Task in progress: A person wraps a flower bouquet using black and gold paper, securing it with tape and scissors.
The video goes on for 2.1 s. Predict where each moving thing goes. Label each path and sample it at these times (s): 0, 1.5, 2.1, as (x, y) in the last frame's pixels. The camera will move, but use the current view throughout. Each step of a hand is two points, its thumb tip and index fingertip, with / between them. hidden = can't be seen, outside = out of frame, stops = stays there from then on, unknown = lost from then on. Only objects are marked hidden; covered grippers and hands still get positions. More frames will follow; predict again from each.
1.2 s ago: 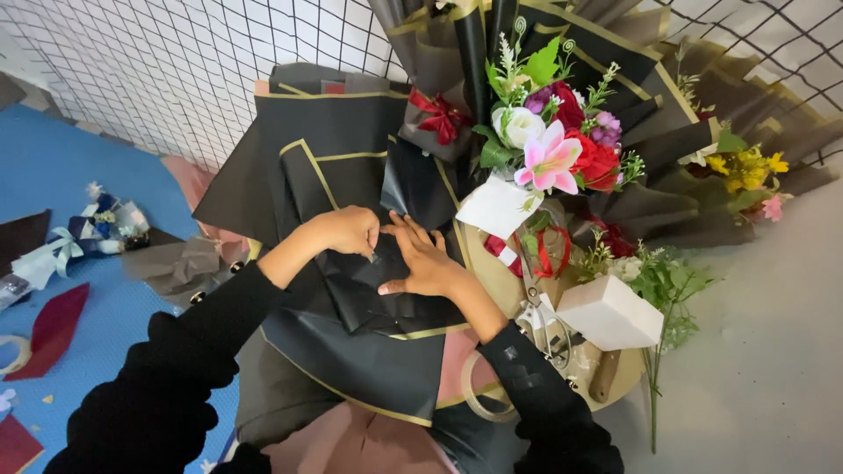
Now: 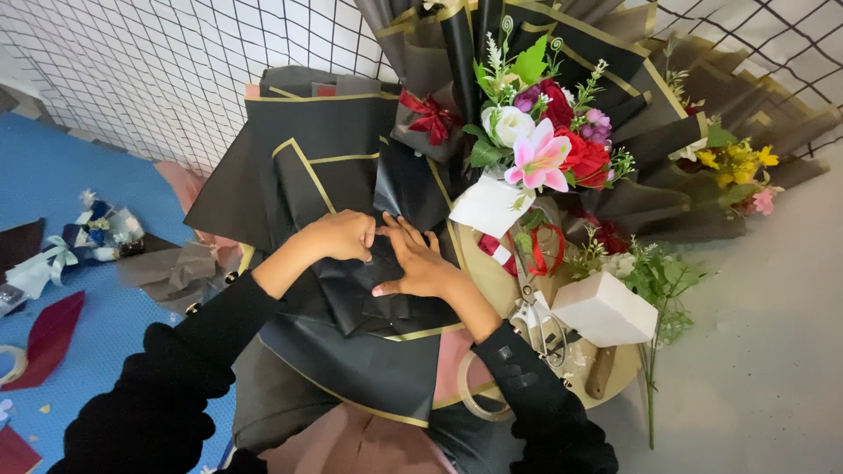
folded black wrapping paper with gold trim: (366, 240) (371, 237) (370, 198)
left hand: (363, 260)/(365, 249) (362, 237)/(360, 227) (375, 246)/(350, 220)
right hand: (376, 292)/(379, 236) (386, 270)/(386, 252) (409, 240)/(415, 215)

